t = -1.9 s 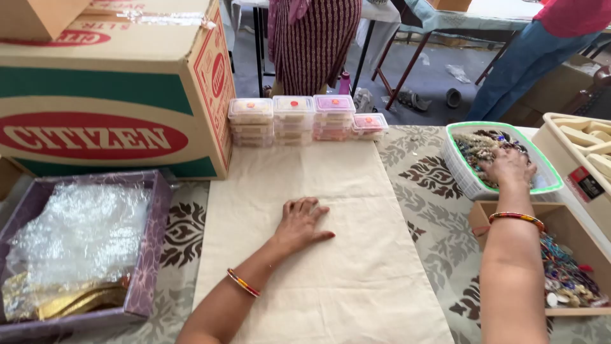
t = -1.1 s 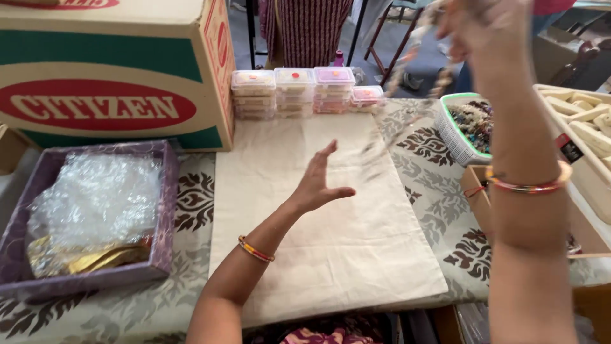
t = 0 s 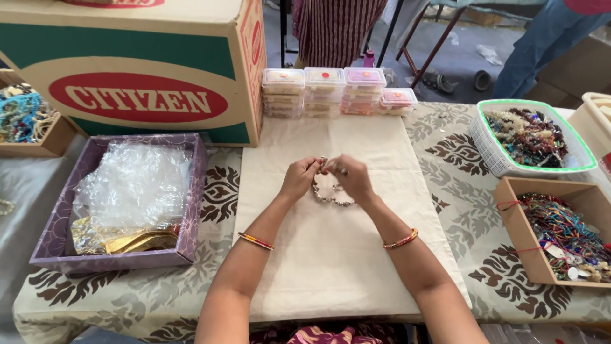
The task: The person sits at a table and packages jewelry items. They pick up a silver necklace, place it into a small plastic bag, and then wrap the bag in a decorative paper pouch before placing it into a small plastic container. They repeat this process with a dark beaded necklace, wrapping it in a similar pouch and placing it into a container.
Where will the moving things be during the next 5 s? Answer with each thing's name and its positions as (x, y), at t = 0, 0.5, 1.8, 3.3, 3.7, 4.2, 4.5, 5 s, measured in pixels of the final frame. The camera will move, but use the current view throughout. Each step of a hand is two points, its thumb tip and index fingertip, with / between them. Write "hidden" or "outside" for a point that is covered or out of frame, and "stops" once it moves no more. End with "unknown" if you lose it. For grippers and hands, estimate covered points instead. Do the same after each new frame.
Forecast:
pale stone-chip bead necklace: (330, 185) (328, 183) (309, 184) (334, 172) (329, 166) (316, 163) (316, 171) (320, 174)
left hand: (319, 161)/(326, 164) (313, 148)/(321, 147) (298, 153)/(306, 155) (329, 172)/(339, 169) (327, 177)/(335, 160) (316, 175)/(315, 165) (322, 180)/(321, 173) (318, 182)/(325, 174)
right hand: (322, 172)/(328, 166) (328, 167)/(318, 175) (312, 183)/(312, 172) (345, 156)/(344, 162) (336, 165)/(336, 159) (322, 180)/(324, 173) (327, 178)/(332, 172) (323, 181)/(320, 161)

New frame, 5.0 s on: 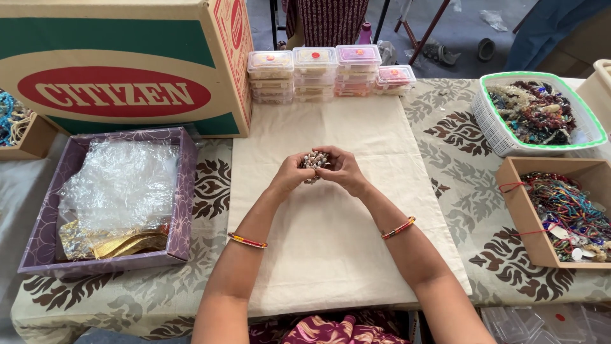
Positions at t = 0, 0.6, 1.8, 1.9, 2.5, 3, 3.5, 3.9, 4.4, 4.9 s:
pale stone-chip bead necklace: (315, 162) (316, 168) (323, 172) (324, 172) (323, 174) (324, 171) (331, 156) (325, 157) (320, 150) (322, 162)
left hand: (313, 172)/(320, 162) (317, 182)/(317, 160) (321, 164)/(323, 164) (322, 165)/(324, 165) (318, 162)/(318, 171) (325, 165)/(324, 167) (332, 150)/(330, 132) (327, 141)/(329, 133) (297, 111)/(311, 105) (321, 128)/(331, 142)
right hand: (318, 170)/(314, 149) (323, 180)/(316, 157) (330, 180)/(319, 158) (330, 180)/(321, 162) (325, 179)/(319, 164) (325, 176)/(325, 163) (334, 157)/(339, 148) (329, 151)/(328, 128) (321, 142)/(324, 139) (339, 131)/(342, 124)

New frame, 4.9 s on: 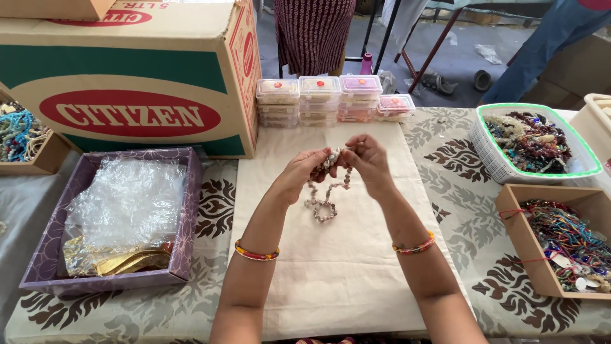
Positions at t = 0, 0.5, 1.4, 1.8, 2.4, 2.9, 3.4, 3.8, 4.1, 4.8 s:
pale stone-chip bead necklace: (327, 182) (328, 175) (339, 170) (328, 169) (335, 178) (326, 155) (311, 147) (324, 165) (334, 175) (336, 161)
left hand: (327, 150)/(336, 163) (326, 155)/(323, 148) (324, 157)/(328, 165) (318, 143)/(331, 148) (340, 167)/(345, 170) (331, 152)/(331, 145) (326, 144)/(316, 142) (322, 158)/(331, 156) (335, 190)/(342, 173) (335, 170)/(325, 144)
right hand: (344, 153)/(347, 146) (326, 180)/(334, 177) (334, 172)/(335, 162) (343, 155)/(336, 160) (349, 159)/(359, 155) (342, 153)/(340, 150) (326, 172)/(329, 166) (330, 170)/(326, 166) (343, 180)/(334, 155) (341, 166)/(341, 147)

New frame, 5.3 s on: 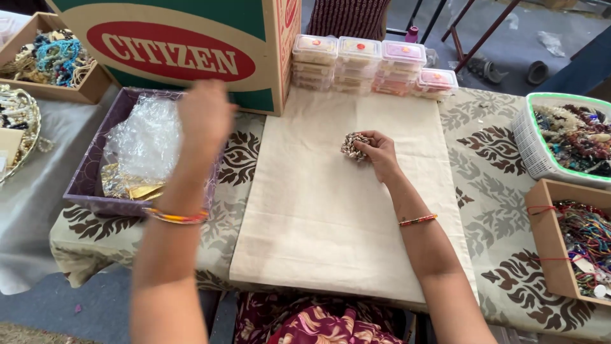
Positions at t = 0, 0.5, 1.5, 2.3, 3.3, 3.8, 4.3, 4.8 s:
small clear plastic bag: hidden (142, 108) (321, 127) (329, 140) (347, 126) (338, 129) (340, 132) (348, 125)
left hand: (233, 106)/(216, 92) (137, 115)/(126, 116) (336, 141)/(342, 138) (333, 148)/(345, 141) (338, 152)/(353, 135) (343, 147)/(351, 135) (344, 147)/(352, 135) (332, 142)/(332, 119)
right hand: (356, 141)/(356, 134) (357, 139)/(357, 132) (364, 142)/(367, 133) (359, 144)/(361, 134) (349, 156)/(366, 142) (346, 157)/(355, 150) (340, 166)/(350, 145) (343, 166)/(346, 146)

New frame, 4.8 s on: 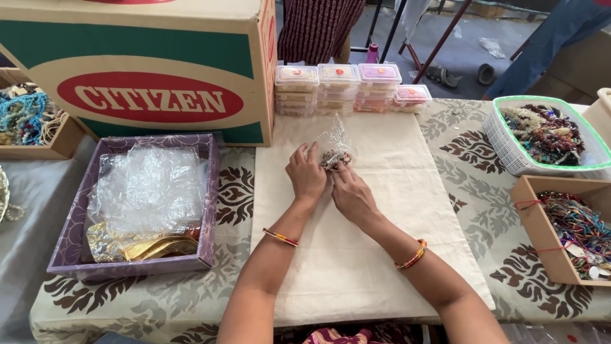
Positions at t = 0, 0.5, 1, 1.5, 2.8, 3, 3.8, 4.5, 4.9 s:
pale stone-chip bead necklace: (335, 160) (323, 155) (343, 162) (347, 151) (322, 166) (319, 162) (321, 164) (323, 168) (328, 174)
small clear plastic bag: (334, 145) (314, 147) (342, 161) (348, 157) (331, 149) (322, 145) (329, 154) (332, 158) (335, 165)
left hand: (321, 163)/(318, 142) (319, 165)/(321, 145) (325, 172)/(331, 148) (336, 179)/(341, 170) (322, 160)/(327, 150) (317, 157)/(321, 147) (326, 164)/(326, 149) (324, 159)/(326, 155) (327, 161)/(332, 157)
right hand: (335, 185)/(336, 165) (333, 177)/(325, 165) (332, 202)/(335, 174) (333, 185)/(332, 167) (343, 175)/(348, 168) (351, 166)/(364, 156) (338, 174)/(349, 131) (357, 156)/(375, 128) (353, 163)/(353, 149)

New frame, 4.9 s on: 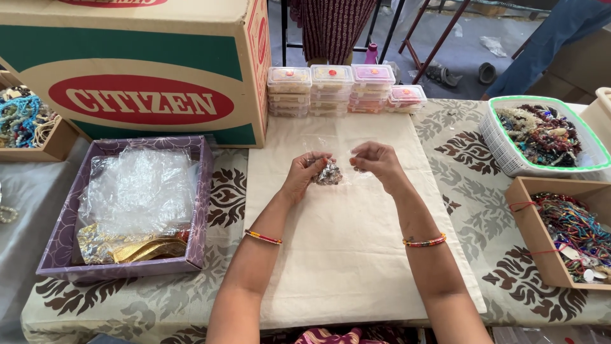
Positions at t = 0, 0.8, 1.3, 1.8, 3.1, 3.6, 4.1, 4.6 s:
small clear plastic bag: (334, 164) (341, 174) (337, 176) (329, 179) (343, 152) (340, 169) (342, 163) (338, 169)
left hand: (326, 160)/(331, 156) (326, 169)/(326, 163) (312, 173)/(317, 170) (322, 186)/(321, 175) (336, 173)/(330, 149) (331, 177)/(333, 158) (330, 177)/(331, 164) (334, 179)/(337, 164)
right hand: (353, 162)/(352, 147) (356, 174)/(353, 167) (365, 165)/(361, 160) (339, 189)/(333, 178) (346, 163)/(352, 142) (364, 159)/(351, 145) (376, 151)/(354, 146) (338, 170)/(340, 165)

